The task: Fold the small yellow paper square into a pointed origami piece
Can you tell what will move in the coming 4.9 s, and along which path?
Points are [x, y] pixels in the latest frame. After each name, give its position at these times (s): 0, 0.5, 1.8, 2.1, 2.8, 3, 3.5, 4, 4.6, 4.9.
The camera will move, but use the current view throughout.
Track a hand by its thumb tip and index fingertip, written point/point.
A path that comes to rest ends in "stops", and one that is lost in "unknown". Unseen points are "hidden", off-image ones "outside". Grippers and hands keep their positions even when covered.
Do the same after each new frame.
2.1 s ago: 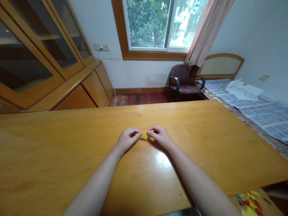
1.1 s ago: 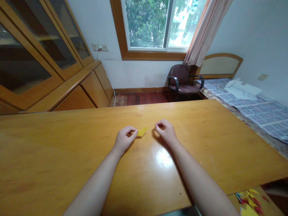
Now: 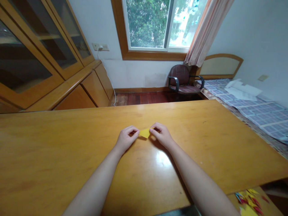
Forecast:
small yellow origami paper: [145, 133] [149, 128] [146, 137] [146, 138] [142, 127] [142, 128] [143, 128] [143, 127] [145, 129] [141, 132]
left hand: [139, 132]/[139, 135] [134, 126]/[134, 126] [142, 135]/[142, 137] [143, 137]/[143, 140] [139, 131]/[138, 134] [139, 131]/[138, 133] [140, 131]/[139, 131] [139, 131]/[142, 124] [143, 134]/[143, 126] [140, 132]/[140, 124]
right hand: [150, 130]/[150, 133] [155, 126]/[155, 129] [149, 131]/[152, 135] [149, 131]/[151, 135] [149, 130]/[148, 132] [148, 131]/[148, 132] [148, 131]/[148, 133] [148, 130]/[148, 132] [147, 131]/[148, 133] [145, 135]/[147, 136]

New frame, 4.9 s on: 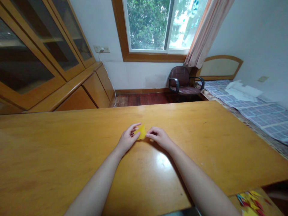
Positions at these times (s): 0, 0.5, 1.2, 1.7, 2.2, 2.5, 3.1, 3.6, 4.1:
left hand: [140, 132]/[141, 124] [140, 132]/[139, 123] [142, 133]/[140, 128] [140, 131]/[137, 121] [139, 136]/[142, 130] [139, 136]/[141, 132] [141, 134]/[141, 134] [143, 135]/[139, 132] [143, 137]/[141, 131]
right hand: [146, 135]/[147, 137] [148, 133]/[149, 135] [148, 138]/[143, 134] [148, 135]/[145, 135] [149, 133]/[147, 132] [148, 134]/[146, 132] [145, 136]/[144, 133] [146, 133]/[147, 135] [146, 133]/[149, 131]

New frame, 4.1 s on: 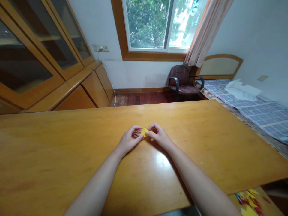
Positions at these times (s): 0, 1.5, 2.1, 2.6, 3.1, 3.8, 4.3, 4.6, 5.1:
left hand: [143, 136]/[141, 130] [143, 134]/[142, 131] [143, 134]/[142, 133] [142, 134]/[142, 132] [143, 134]/[142, 134] [144, 134]/[143, 135] [143, 135]/[143, 135] [143, 135]/[142, 136] [143, 135]/[141, 137]
right hand: [146, 133]/[149, 131] [146, 134]/[147, 125] [146, 135]/[146, 125] [146, 135]/[147, 125] [146, 135]/[146, 125] [146, 135]/[146, 125] [146, 134]/[146, 126] [148, 131]/[148, 124] [151, 127]/[153, 121]

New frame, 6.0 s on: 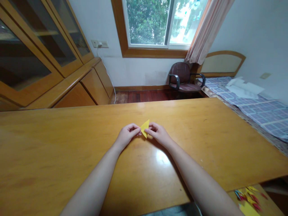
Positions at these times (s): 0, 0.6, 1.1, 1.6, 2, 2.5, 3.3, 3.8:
small yellow origami paper: [145, 128] [145, 127] [142, 125] [141, 124] [140, 123] [146, 131] stops
left hand: [142, 129]/[140, 132] [141, 129]/[139, 131] [139, 127]/[137, 128] [138, 126]/[137, 128] [136, 125]/[135, 126] [143, 131]/[141, 134] stops
right hand: [145, 131]/[145, 128] [145, 132]/[144, 134] [145, 132]/[145, 134] [145, 133]/[144, 136] [146, 134]/[145, 136] [146, 129]/[146, 133] stops

